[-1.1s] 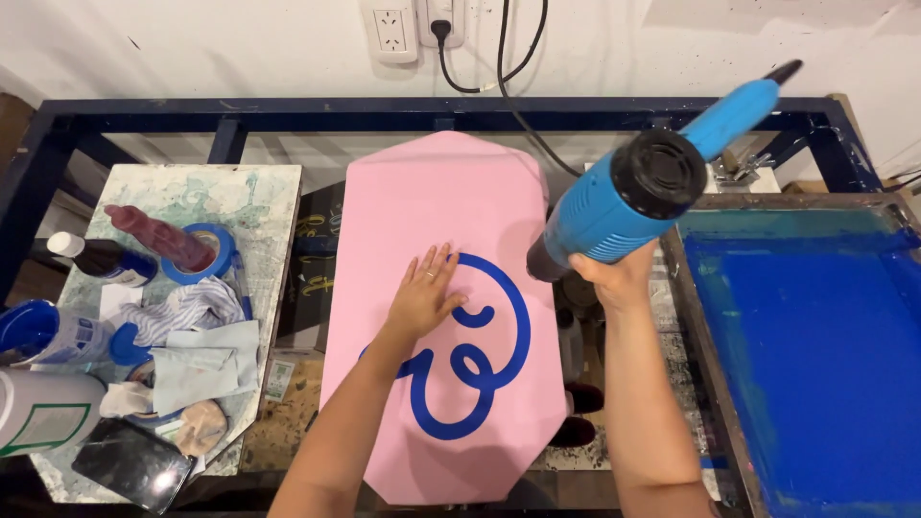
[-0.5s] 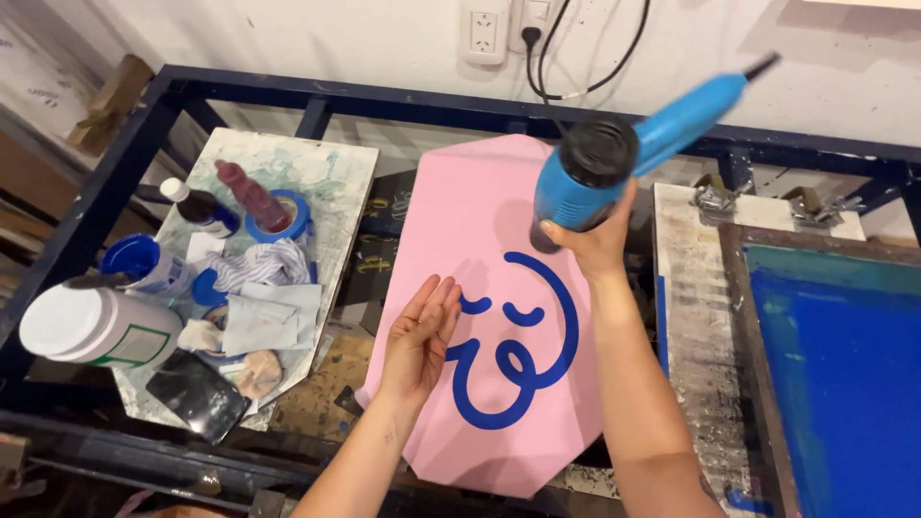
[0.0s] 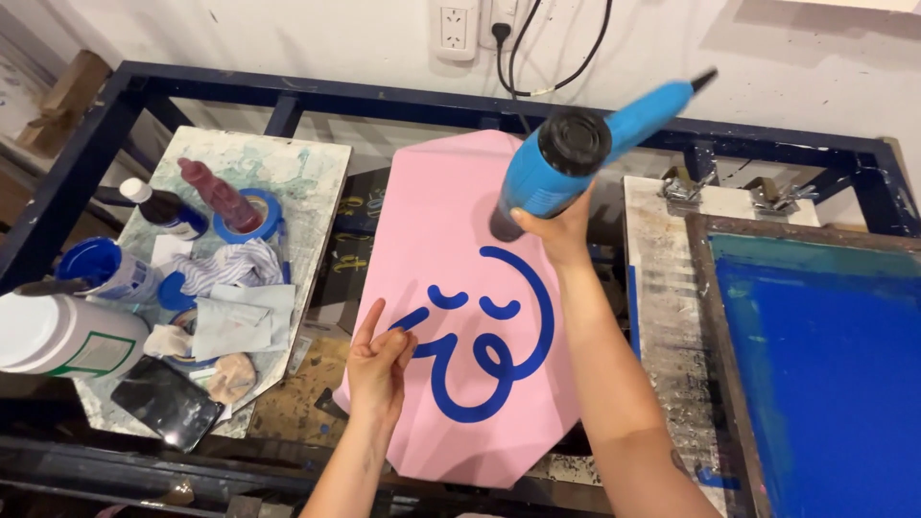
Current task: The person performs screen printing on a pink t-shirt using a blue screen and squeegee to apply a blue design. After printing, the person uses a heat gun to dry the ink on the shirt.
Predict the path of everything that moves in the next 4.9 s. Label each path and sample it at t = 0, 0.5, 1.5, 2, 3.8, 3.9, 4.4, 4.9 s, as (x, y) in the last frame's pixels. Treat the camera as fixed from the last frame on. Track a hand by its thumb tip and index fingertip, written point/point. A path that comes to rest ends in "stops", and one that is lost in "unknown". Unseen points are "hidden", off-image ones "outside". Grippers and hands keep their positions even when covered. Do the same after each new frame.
blue and black heat gun: (554, 170) (610, 159) (794, 213) (799, 264) (114, 194) stops
pink t-shirt with blue print: (463, 305) (463, 305) (463, 305) (463, 305) (463, 305) (463, 305) (448, 382) (468, 406)
left hand: (403, 336)/(379, 305) (405, 352)/(391, 326) (548, 306)/(519, 260) (528, 461)/(550, 410) (305, 432)/(307, 421) (316, 415)/(318, 403) (357, 231)/(348, 237) (379, 224)/(370, 238)
right hand: (509, 211)/(572, 146) (560, 210)/(622, 146) (658, 274)/(727, 215) (650, 288)/(730, 223) (353, 238)/(355, 237) (402, 244)/(407, 248) (562, 248)/(564, 263) (580, 269)/(599, 265)

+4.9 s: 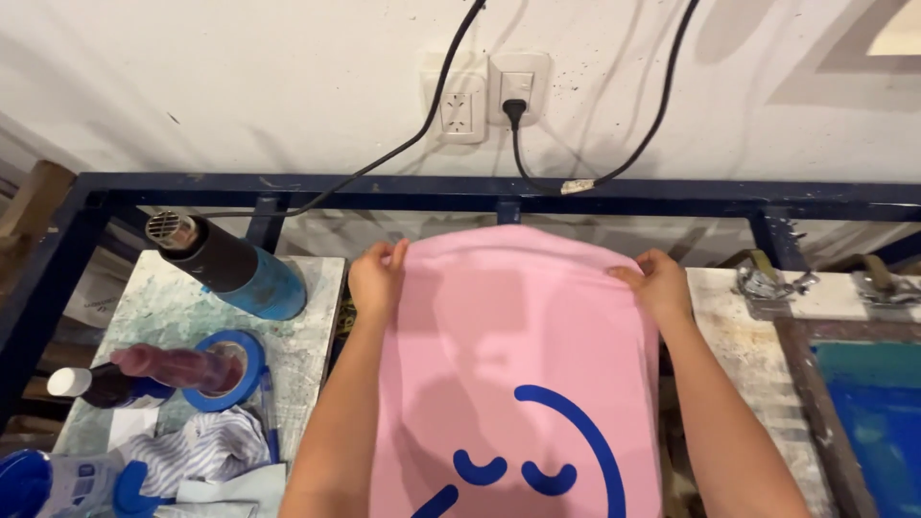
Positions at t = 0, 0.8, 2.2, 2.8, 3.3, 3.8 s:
pink t-shirt with blue print: (515, 424) (516, 402) (536, 336) (539, 288) (546, 284) (547, 335)
left hand: (405, 245)/(397, 260) (454, 351)/(439, 325) (496, 342)/(533, 366) (415, 392)/(410, 393) (392, 380)/(400, 377) (350, 432)/(370, 408)
right hand: (613, 272)/(631, 266) (604, 340)/(609, 335) unknown

